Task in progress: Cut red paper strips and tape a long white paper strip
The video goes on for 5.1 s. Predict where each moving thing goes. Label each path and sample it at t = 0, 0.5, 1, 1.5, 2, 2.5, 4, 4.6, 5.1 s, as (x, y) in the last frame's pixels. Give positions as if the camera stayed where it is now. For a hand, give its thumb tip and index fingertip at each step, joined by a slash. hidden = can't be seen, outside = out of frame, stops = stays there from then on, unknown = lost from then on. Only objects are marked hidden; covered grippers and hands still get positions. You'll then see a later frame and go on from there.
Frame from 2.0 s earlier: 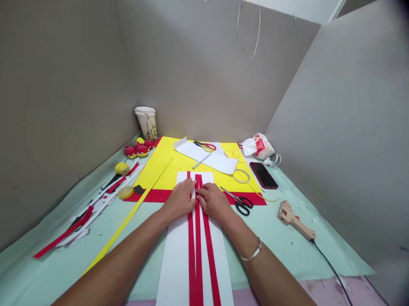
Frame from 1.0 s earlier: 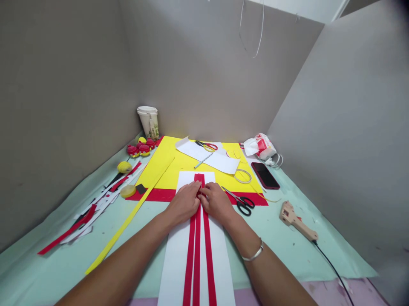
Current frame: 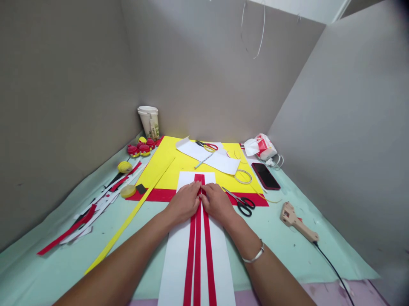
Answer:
left hand: (198, 197)/(203, 184) (199, 197)/(203, 186) (201, 198)/(204, 187) (203, 200)/(204, 187) (208, 205)/(204, 187) (209, 206)/(204, 187) (209, 202)/(205, 185) (208, 202)/(203, 184) (209, 206)/(204, 187)
right hand: (203, 195)/(200, 190) (206, 195)/(199, 190) (206, 195)/(200, 193) (207, 195)/(200, 193) (211, 194)/(203, 187) (211, 193)/(204, 182) (211, 192)/(202, 185) stops

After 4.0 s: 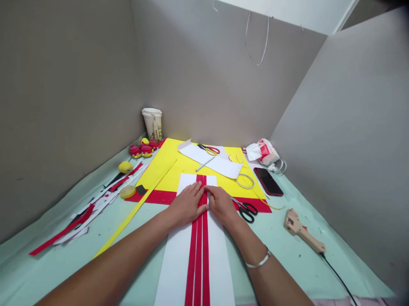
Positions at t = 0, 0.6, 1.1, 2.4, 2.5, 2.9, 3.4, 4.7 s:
right hand: (212, 195)/(203, 187) (212, 195)/(203, 187) (212, 195)/(203, 188) (210, 193)/(202, 187) (208, 192)/(200, 186) (200, 190)/(196, 185) (198, 189)/(196, 183) (201, 188)/(195, 184)

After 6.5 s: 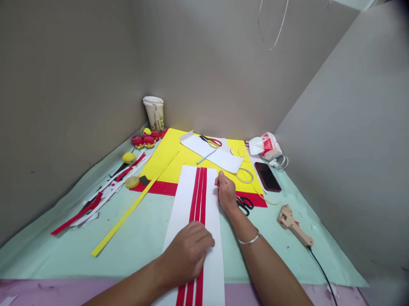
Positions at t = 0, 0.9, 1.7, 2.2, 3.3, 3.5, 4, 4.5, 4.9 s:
red paper strip: (192, 219) (192, 219) (192, 219) (192, 219) (192, 219) (192, 219) (191, 226) stops
left hand: (202, 245)/(212, 252) (176, 203)/(178, 201) (178, 204)/(180, 202) (180, 205)/(182, 203) (180, 206)/(183, 205) (181, 206)/(183, 205) (195, 220)/(204, 215) (198, 226)/(208, 218) (197, 225)/(208, 217)
right hand: (222, 172)/(217, 186) (221, 189)/(219, 191) (223, 195)/(220, 197) (222, 194)/(220, 196) (221, 195)/(218, 197) (220, 196)/(218, 197) (215, 197)/(214, 195) (213, 197)/(211, 197) (211, 199)/(208, 198)

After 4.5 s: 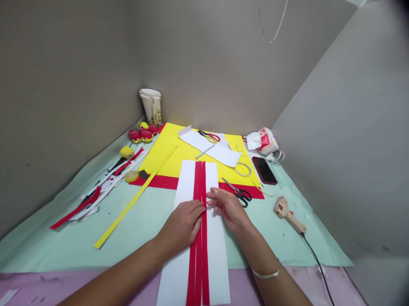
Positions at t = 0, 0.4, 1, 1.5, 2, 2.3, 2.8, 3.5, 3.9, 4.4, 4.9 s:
red paper strip: (204, 218) (204, 218) (205, 217) (202, 217) (195, 215) stops
black-handled scissors: (238, 192) (238, 192) (238, 192) (238, 192) (238, 192) (237, 194) (221, 192) (204, 202) (209, 198) (204, 201) (198, 208)
left hand: (199, 217)/(208, 209) (199, 217)/(208, 209) (197, 215)/(206, 208) (192, 195)/(194, 193) (193, 196)/(191, 203) (191, 194)/(190, 199) (189, 192)/(188, 197) (188, 190)/(184, 193) (190, 192)/(187, 191) (189, 192)/(188, 189) (189, 191)/(186, 188)
right hand: (213, 190)/(211, 190) (211, 191)/(208, 191) (205, 194)/(204, 201) (202, 200)/(201, 203) (218, 196)/(216, 193) (244, 199)/(238, 194) (228, 200)/(225, 189) (209, 204)/(202, 199) (209, 203)/(204, 196) (202, 210)/(199, 200) (201, 220)/(195, 208)

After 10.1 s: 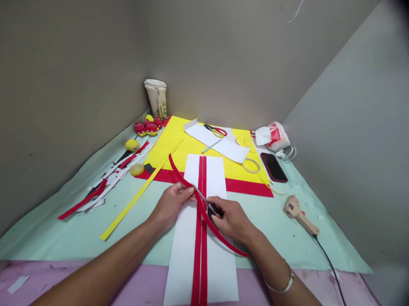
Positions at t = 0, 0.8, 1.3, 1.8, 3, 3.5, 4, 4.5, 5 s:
red paper strip: (203, 210) (206, 210) (207, 212) (207, 214) (212, 216) (210, 216) (210, 216) (210, 214) (208, 213)
black-handled scissors: (208, 204) (217, 194) (213, 198) stops
left hand: (198, 188)/(195, 189) (199, 194)/(198, 187) (201, 195)/(196, 188) (203, 198)/(202, 186) (203, 198)/(198, 190) (199, 196)/(195, 194) (198, 195)/(193, 194) stops
right hand: (214, 217)/(204, 206) (211, 201)/(212, 195) (207, 213)/(207, 195) (206, 209)/(207, 193) (207, 210)/(207, 194) (206, 212)/(206, 194) (206, 211)/(206, 194) (208, 204)/(208, 193) (207, 204)/(207, 194)

